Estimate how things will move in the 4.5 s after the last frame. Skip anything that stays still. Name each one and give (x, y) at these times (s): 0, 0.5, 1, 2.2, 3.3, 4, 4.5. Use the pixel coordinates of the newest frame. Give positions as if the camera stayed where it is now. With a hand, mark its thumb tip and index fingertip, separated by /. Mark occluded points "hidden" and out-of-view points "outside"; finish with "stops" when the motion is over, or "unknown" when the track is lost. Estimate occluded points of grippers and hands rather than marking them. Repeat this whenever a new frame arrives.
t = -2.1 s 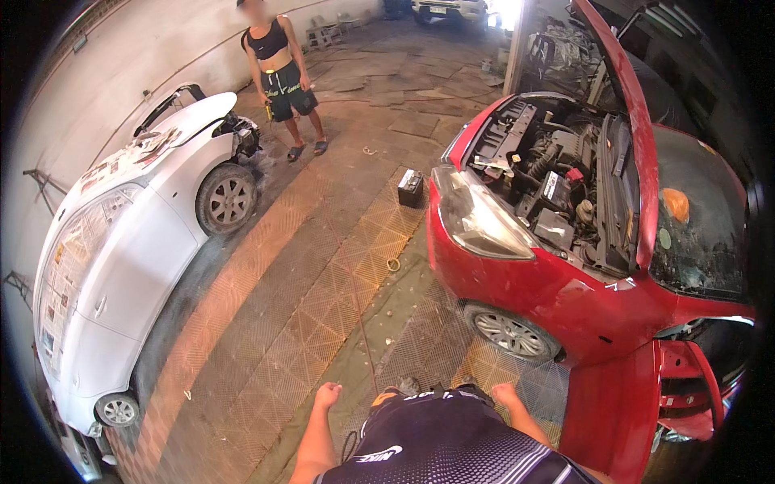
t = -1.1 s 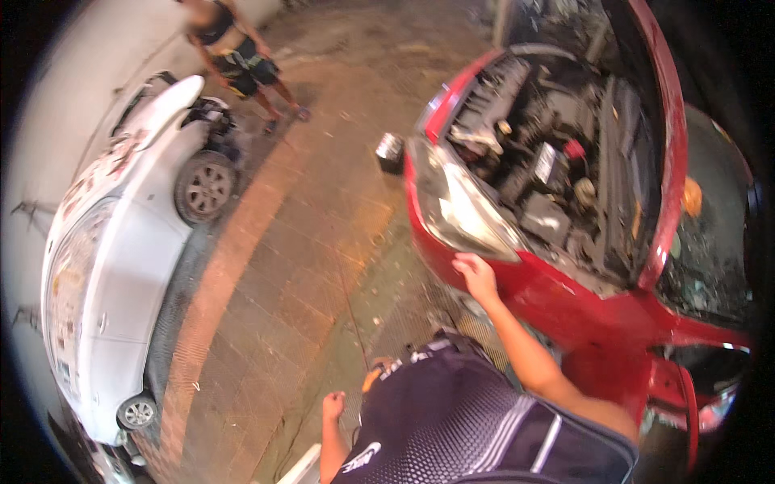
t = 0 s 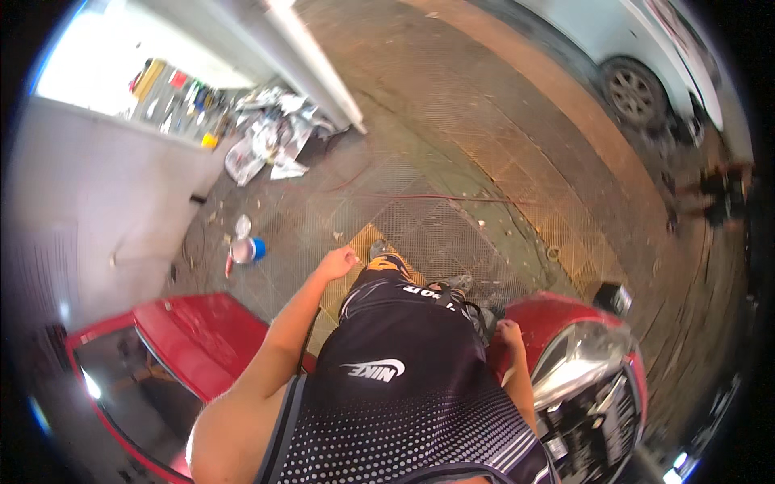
left hand: (356, 261)/(352, 255) (295, 302)/(297, 303) (338, 351)/(342, 353) (280, 306)/(287, 312) (220, 273)/(228, 275) (196, 287)/(203, 286) (185, 286)/(200, 295)
right hand: (498, 318)/(497, 319) (463, 257)/(466, 259) (400, 205)/(406, 205) (277, 170)/(281, 171) (194, 172)/(197, 172) (168, 244)/(169, 242) (201, 315)/(197, 313)

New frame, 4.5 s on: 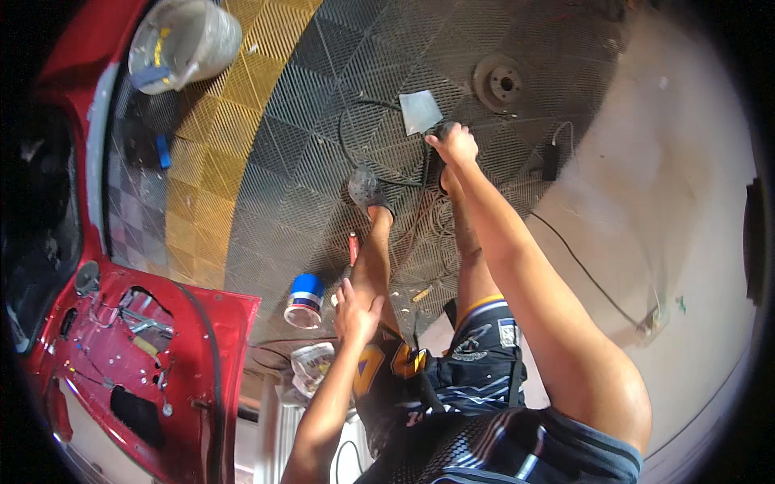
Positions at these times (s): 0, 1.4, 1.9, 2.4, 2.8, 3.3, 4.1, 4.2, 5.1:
thin rectangular metal filler spreader: (420, 111) (390, 230) (375, 104) (249, 223) (160, 66) (706, 260) (737, 171) hidden outside
thin rectangular metal filler spreader: hidden hidden (314, 137) outside hidden hidden hidden hidden hidden
left hand: (383, 299)/(341, 280) (307, 315)/(311, 296) (261, 281)/(291, 257) (210, 371)/(232, 335) unknown
right hand: (426, 142)/(454, 131) (365, 286)/(338, 242) outside/(240, 18) unknown

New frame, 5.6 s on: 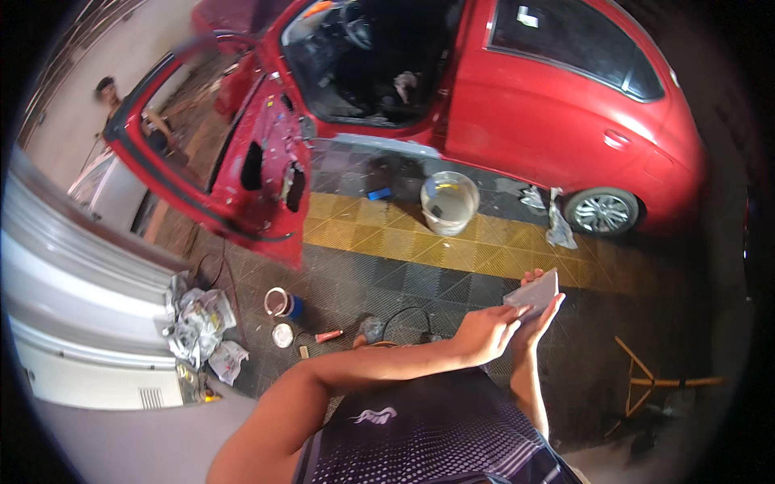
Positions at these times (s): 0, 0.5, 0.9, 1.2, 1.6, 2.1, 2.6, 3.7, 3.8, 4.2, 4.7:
thin rectangular metal filler spreader: (523, 317) (521, 278) (522, 258) (526, 261) (532, 265) (539, 271) (480, 293) (441, 210) (453, 238) (485, 274) (496, 275)
thin rectangular metal filler spreader: (535, 293) (516, 308) (524, 288) (505, 273) (471, 246) (482, 348) (435, 328) (421, 276) (411, 289) (385, 251) (483, 330)
left hand: (512, 326)/(528, 306) (509, 292)/(524, 269) (511, 284)/(525, 252) (518, 290)/(530, 262) (467, 200)/(456, 192) (527, 307)/(526, 274) (464, 297)/(459, 298) (409, 223)/(416, 234) (422, 232)/(427, 245) (368, 224)/(377, 222) (472, 347)/(497, 337)
right hand: (563, 295)/(549, 269) (528, 309)/(517, 281) (530, 302)/(516, 267) (526, 305)/(517, 264) (474, 328)/(491, 271) (551, 272)/(558, 242) (505, 293)/(506, 290) (483, 278)/(476, 266) (493, 258)/(500, 239) (510, 254)/(470, 229) (530, 240)/(478, 231)

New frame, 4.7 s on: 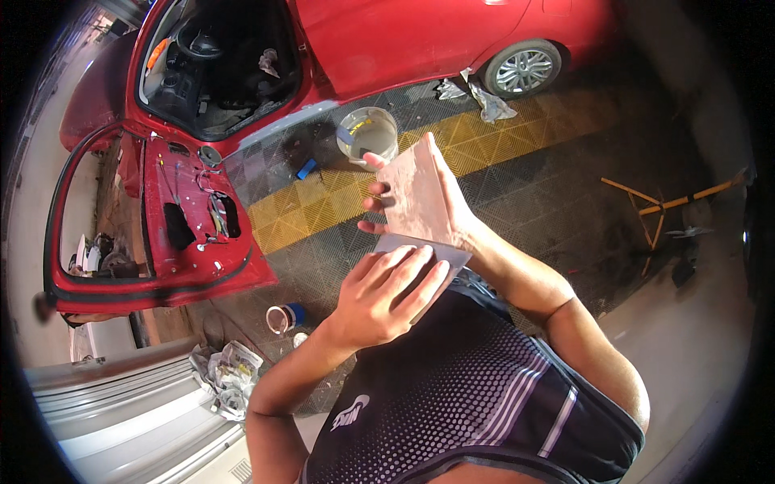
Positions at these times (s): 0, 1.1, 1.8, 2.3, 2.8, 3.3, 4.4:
thin rectangular metal filler spreader: (415, 194) (393, 251) (394, 248) (404, 242) (395, 253) (380, 278) hidden
thin rectangular metal filler spreader: (424, 261) (361, 214) (371, 212) (361, 213) (351, 225) (342, 256) hidden
left hand: (426, 283)/(441, 262) (365, 217)/(357, 205) (381, 220)/(373, 212) (373, 217)/(363, 216) (364, 229)/(355, 228) (353, 258)/(348, 259) (235, 288)/(197, 254)
right hand: (431, 137)/(369, 162) (395, 219)/(401, 216) (411, 228)/(415, 221) (402, 216)/(405, 208) (391, 221)/(391, 218) (379, 247)/(371, 242) (245, 277)/(216, 241)

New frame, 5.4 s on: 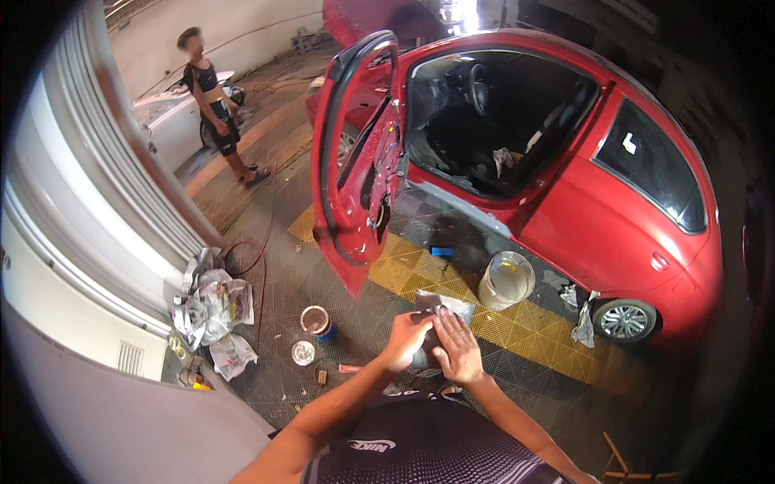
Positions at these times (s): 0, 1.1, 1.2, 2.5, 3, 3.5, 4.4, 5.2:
thin rectangular metal filler spreader: (443, 324) (420, 336) (423, 339) (460, 342) (463, 344) (459, 334) (454, 349) (441, 357)
thin rectangular metal filler spreader: (423, 315) (415, 303) (420, 305) (454, 302) (436, 313) (439, 315) (446, 318) (430, 331)
left hand: (435, 317)/(438, 317) (423, 311)/(421, 303) (427, 312)/(421, 303) (455, 313)/(448, 312) (457, 322)/(448, 320) (453, 315)/(444, 315) (453, 326)/(443, 324) (445, 338)/(433, 336)
right hand: (443, 341)/(448, 314) (511, 324)/(503, 332) (503, 328)/(497, 338) (477, 319)/(476, 322) (475, 328)/(486, 335) (473, 318)/(477, 324) (477, 321)/(469, 319) (463, 339)/(465, 346)

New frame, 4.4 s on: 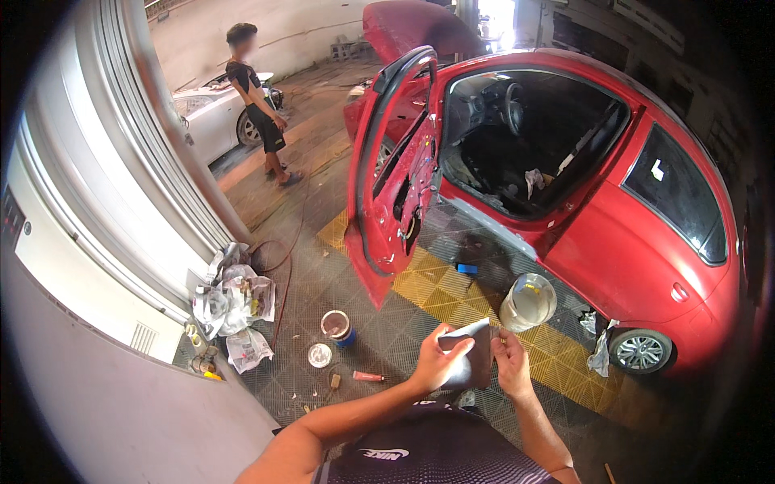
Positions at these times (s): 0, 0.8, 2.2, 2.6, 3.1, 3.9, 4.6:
thin rectangular metal filler spreader: (470, 363) (456, 370) (461, 361) (460, 377) (465, 357) (470, 357) (499, 338)
thin rectangular metal filler spreader: (465, 332) (448, 343) (452, 341) (451, 353) (457, 338) (461, 342) (494, 309)
left hand: (471, 340)/(462, 338) (462, 351)/(450, 348) (459, 351)/(451, 350) (458, 358)/(450, 357) (467, 345)/(460, 344) (470, 352)/(462, 349) (502, 319)/(497, 317)
right hand: (495, 337)/(487, 334) (479, 353)/(480, 361) (479, 348)/(480, 357) (477, 357)/(478, 362) (484, 342)/(484, 350) (487, 346)/(488, 352) (514, 320)/(512, 319)

